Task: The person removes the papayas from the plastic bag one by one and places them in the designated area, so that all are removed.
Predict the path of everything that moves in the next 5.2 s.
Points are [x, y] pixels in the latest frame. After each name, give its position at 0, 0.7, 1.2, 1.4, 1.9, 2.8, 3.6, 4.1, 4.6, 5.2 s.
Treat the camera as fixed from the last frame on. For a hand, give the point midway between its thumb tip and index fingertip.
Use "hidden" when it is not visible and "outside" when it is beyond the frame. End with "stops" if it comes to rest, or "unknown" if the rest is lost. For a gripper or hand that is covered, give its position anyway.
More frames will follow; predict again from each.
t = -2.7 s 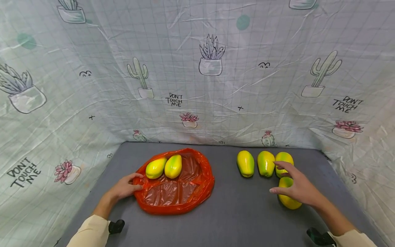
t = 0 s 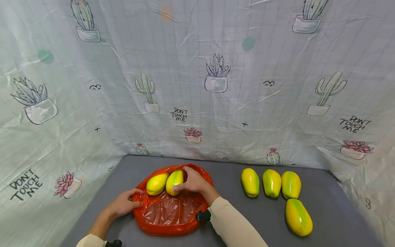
yellow-green papaya: [175, 183] [174, 184] [176, 183] [179, 181] [182, 180] [193, 178] [205, 179] [217, 180] [230, 182] [243, 183]
right hand: [176, 179] [174, 182] [175, 181] [177, 180] [181, 178] [191, 176] [202, 177] [214, 178] [229, 180] [242, 182]

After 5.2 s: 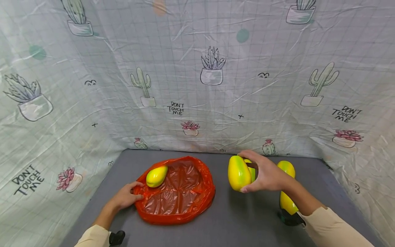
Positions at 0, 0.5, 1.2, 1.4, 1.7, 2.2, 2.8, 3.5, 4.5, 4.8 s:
yellow-green papaya: [239, 173] [247, 174] [258, 176] [262, 177] [266, 178] [272, 179] [277, 184] [278, 188] [275, 192] [274, 193]
right hand: [238, 172] [245, 172] [257, 174] [261, 175] [265, 177] [273, 179] [276, 182] [277, 187] [275, 191] [274, 191]

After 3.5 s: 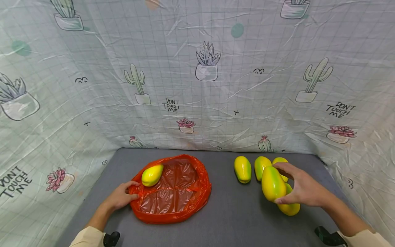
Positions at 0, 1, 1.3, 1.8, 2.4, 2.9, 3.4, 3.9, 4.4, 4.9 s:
yellow-green papaya: [273, 184] [271, 188] [270, 189] [270, 191] [269, 193] [269, 193] [269, 195] [267, 195] stops
right hand: [273, 183] [271, 187] [270, 188] [270, 190] [269, 191] [268, 192] [268, 195] [266, 197] [266, 197] [267, 190]

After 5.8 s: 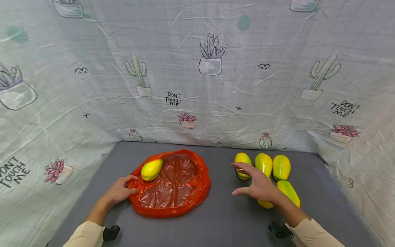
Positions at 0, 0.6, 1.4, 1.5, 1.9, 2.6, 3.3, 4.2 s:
right hand: [231, 178] [196, 180] [177, 174] [176, 173] [169, 169] [157, 168] [151, 166] [149, 170]

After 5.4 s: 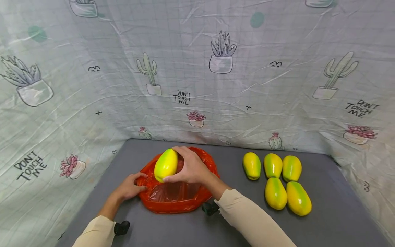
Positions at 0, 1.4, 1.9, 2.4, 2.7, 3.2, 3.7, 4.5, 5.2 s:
yellow-green papaya: [166, 165] [195, 164] [205, 168] [215, 169] [221, 172] [233, 174] [242, 177] [252, 181] [257, 183]
right hand: [166, 164] [196, 163] [204, 166] [215, 168] [221, 170] [232, 173] [242, 175] [253, 180] [258, 181]

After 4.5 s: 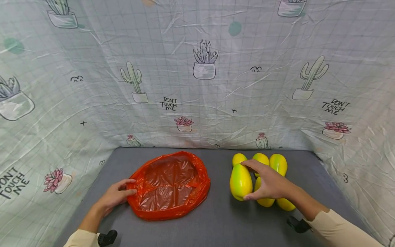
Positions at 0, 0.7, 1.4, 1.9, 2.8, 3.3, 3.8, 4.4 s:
yellow-green papaya: [241, 182] [245, 184] [246, 187] [247, 190] [246, 192] stops
right hand: [241, 180] [246, 181] [247, 185] [247, 188] [246, 191] stops

